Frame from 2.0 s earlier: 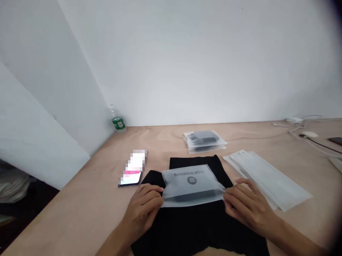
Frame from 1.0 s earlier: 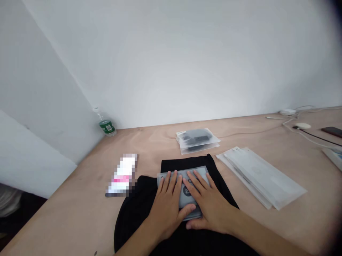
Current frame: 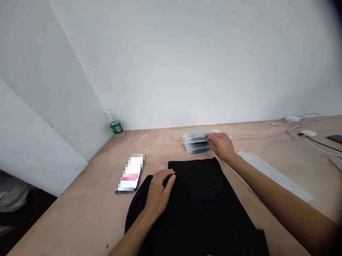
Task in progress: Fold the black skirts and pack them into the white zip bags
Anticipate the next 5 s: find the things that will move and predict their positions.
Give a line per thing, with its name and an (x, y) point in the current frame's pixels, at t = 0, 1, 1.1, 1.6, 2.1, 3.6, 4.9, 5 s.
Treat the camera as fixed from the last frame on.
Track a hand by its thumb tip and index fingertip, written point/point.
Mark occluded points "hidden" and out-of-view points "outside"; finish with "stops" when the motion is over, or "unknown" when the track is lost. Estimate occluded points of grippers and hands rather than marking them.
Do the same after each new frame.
black skirt: (195, 210) (198, 209) (198, 211) (198, 220) (193, 221) (202, 209) (210, 193) (210, 193)
left hand: (172, 176)/(175, 172) (170, 170)/(170, 169) (169, 178)/(171, 176) (162, 211)/(167, 208) (142, 232)/(142, 231) (201, 208)/(203, 206) (211, 223)/(221, 211) (211, 223)/(220, 211)
right hand: (209, 138)/(206, 139) (227, 166)/(223, 165) (232, 175)/(227, 174) (243, 206)/(235, 204) (255, 223)/(248, 222) (215, 203)/(200, 195) (254, 188)/(245, 176) (257, 186)/(248, 176)

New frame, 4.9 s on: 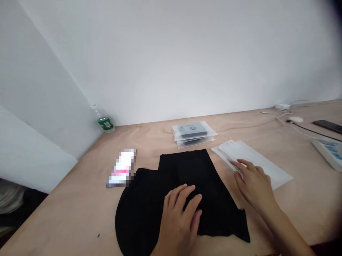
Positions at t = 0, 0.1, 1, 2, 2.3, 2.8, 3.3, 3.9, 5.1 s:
black skirt: (195, 181) (195, 181) (195, 184) (196, 183) (195, 186) (184, 182) (180, 186) (174, 191) (177, 192)
white frosted zip bag: (256, 161) (257, 160) (159, 163) (157, 167) (162, 171) (177, 178) (177, 186) (172, 190) (176, 191)
left hand: (194, 208)/(203, 197) (193, 208)/(202, 197) (152, 196)/(163, 178) (164, 195)/(174, 170) (170, 200)/(183, 171) (179, 213)/(196, 194) (170, 205)/(179, 204) (148, 211)/(149, 203) (145, 198)/(144, 187)
right hand: (238, 174)/(231, 163) (241, 171)/(234, 164) (197, 176)/(203, 172) (194, 176)/(194, 167) (186, 177)/(187, 170) (179, 196)/(175, 193) (190, 211)/(182, 203) (171, 203)/(167, 180) (208, 209)/(203, 195)

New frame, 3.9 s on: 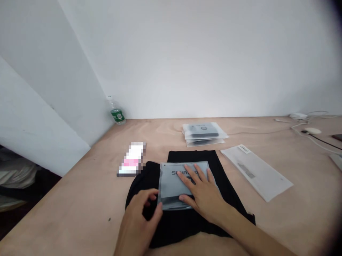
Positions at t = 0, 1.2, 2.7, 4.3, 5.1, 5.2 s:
black skirt: (184, 186) (189, 188) (208, 116) hidden hidden hidden
white frosted zip bag: (184, 185) (189, 187) (208, 116) (207, 127) stops
black skirt: (182, 222) (182, 222) (182, 222) (194, 198) (194, 195) (195, 191)
left hand: (160, 202)/(160, 195) (157, 189)/(156, 179) (168, 198)/(172, 184) (166, 179)/(170, 179) unknown
right hand: (181, 198)/(178, 175) (219, 208)/(214, 194) (224, 114)/(223, 113) (233, 180)/(222, 176) (262, 214)/(254, 211) (252, 195)/(246, 195)

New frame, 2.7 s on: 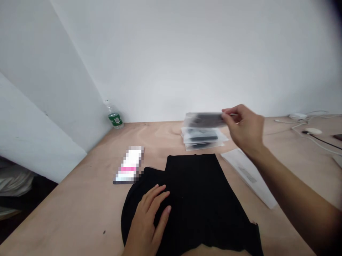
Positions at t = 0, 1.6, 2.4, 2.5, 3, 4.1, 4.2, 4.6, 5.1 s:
white frosted zip bag: (206, 119) (205, 130) stops
black skirt: (192, 205) (194, 207) (193, 204) (194, 200) (186, 197) (203, 195) (203, 195) (203, 193) (211, 200)
white frosted zip bag: (248, 175) (248, 175) (248, 175) (248, 175) (248, 175) (248, 175) (248, 175) (248, 175) (242, 167)
left hand: (166, 209)/(169, 192) (164, 187)/(168, 187) unknown
right hand: (222, 118)/(221, 117) (234, 185)/(222, 181) (266, 224)/(257, 221) (254, 203)/(248, 203) (232, 203)/(226, 197) (226, 219)/(217, 209) (225, 221)/(216, 211) (244, 198)/(239, 188) (246, 189)/(235, 174)

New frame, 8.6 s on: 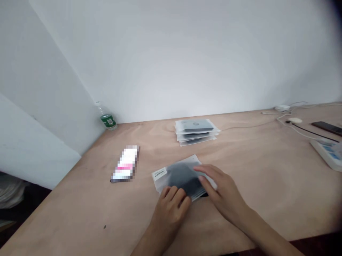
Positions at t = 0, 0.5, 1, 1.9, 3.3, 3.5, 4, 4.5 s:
black skirt: (185, 180) (184, 183) (187, 180) (187, 182) (192, 132) (192, 125) (198, 125) (198, 125)
white frosted zip bag: (183, 179) (182, 183) (185, 180) (185, 183) (192, 132) (192, 125) (197, 126) (197, 126)
left hand: (187, 200)/(188, 204) (165, 209)/(163, 202) (160, 200)/(159, 192) (165, 189)/(164, 175) (162, 162)/(165, 158) (163, 163)/(165, 159) (178, 179)/(181, 167) (179, 180)/(183, 166)
right hand: (199, 182)/(192, 173) (192, 204)/(184, 178) (164, 210)/(164, 212) (207, 197)/(202, 182) (202, 139)/(188, 129) (198, 127)/(188, 119) (184, 180)/(175, 164) (183, 183)/(180, 163)

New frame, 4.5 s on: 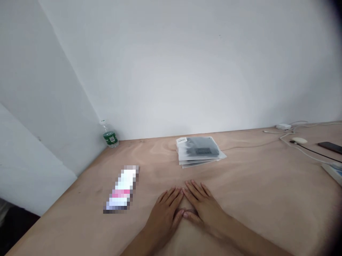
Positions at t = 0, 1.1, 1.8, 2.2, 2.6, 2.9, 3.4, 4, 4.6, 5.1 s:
black skirt: (201, 147) (201, 147) (201, 147) (201, 147) (200, 148) (202, 153) (192, 241) (197, 249) (193, 232) (191, 235)
white frosted zip bag: (200, 148) (200, 148) (200, 148) (200, 148) (199, 149) (202, 154) (196, 239) (198, 247) (196, 231) (189, 234)
left hand: (182, 211)/(186, 193) (183, 212)/(186, 194) (182, 213)/(185, 194) (181, 213)/(185, 196) (181, 212)/(185, 196) (179, 209)/(182, 197) (172, 193)/(174, 202) (179, 200)/(175, 213) (161, 196)/(153, 209) (174, 209)/(171, 212)
right hand: (186, 216)/(182, 190) (188, 215)/(183, 192) (188, 214)/(183, 192) (201, 172)/(198, 171) (211, 159)/(211, 161) (217, 160)/(217, 158) (196, 210)/(194, 210) (183, 204)/(188, 211) (204, 184)/(207, 188) (212, 198)/(215, 199)

